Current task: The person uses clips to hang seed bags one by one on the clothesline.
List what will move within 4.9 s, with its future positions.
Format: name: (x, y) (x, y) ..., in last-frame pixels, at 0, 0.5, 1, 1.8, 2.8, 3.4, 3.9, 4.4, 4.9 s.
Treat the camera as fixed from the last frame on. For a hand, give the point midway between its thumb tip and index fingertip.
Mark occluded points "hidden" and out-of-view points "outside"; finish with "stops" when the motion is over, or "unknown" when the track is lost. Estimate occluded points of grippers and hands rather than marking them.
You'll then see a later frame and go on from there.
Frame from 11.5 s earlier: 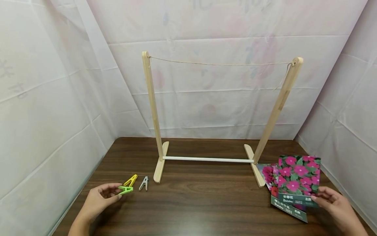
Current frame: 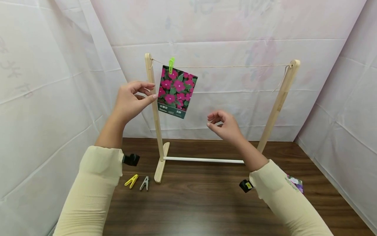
left hand: (150, 91) (158, 108) (160, 122) (149, 138) (130, 154) (124, 159) (123, 168) (124, 176) (125, 182)
right hand: (203, 121) (212, 126) (216, 133) (224, 149) (258, 157) (268, 159) (278, 163) (288, 170) (298, 179)

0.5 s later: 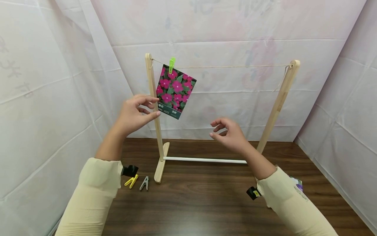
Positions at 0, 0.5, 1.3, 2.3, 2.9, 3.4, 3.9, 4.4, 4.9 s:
multicolored petunia seed bag: (297, 185) (297, 185) (297, 185) (297, 185) (297, 185) (297, 185) (297, 185) (297, 185) (272, 195)
left hand: (153, 107) (154, 121) (142, 135) (121, 149) (114, 154) (112, 163) (112, 171) (112, 176) (114, 177)
right hand: (205, 130) (209, 138) (215, 154) (247, 165) (256, 169) (265, 173) (274, 181) (283, 190) (279, 198)

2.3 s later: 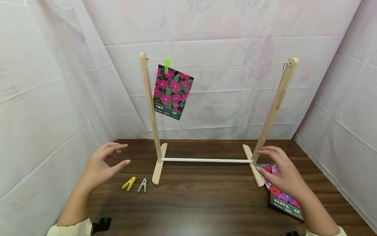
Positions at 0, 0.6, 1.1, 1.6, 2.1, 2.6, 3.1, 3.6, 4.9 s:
multicolored petunia seed bag: (285, 198) (285, 198) (285, 198) (285, 198) (285, 198) (283, 193) (285, 186) (285, 186) hidden
left hand: (122, 155) (116, 160) (115, 169) (116, 177) (116, 183) (119, 183) (123, 188) (123, 187) (119, 181)
right hand: (254, 163) (264, 166) (274, 169) (285, 177) (295, 187) (292, 195) stops

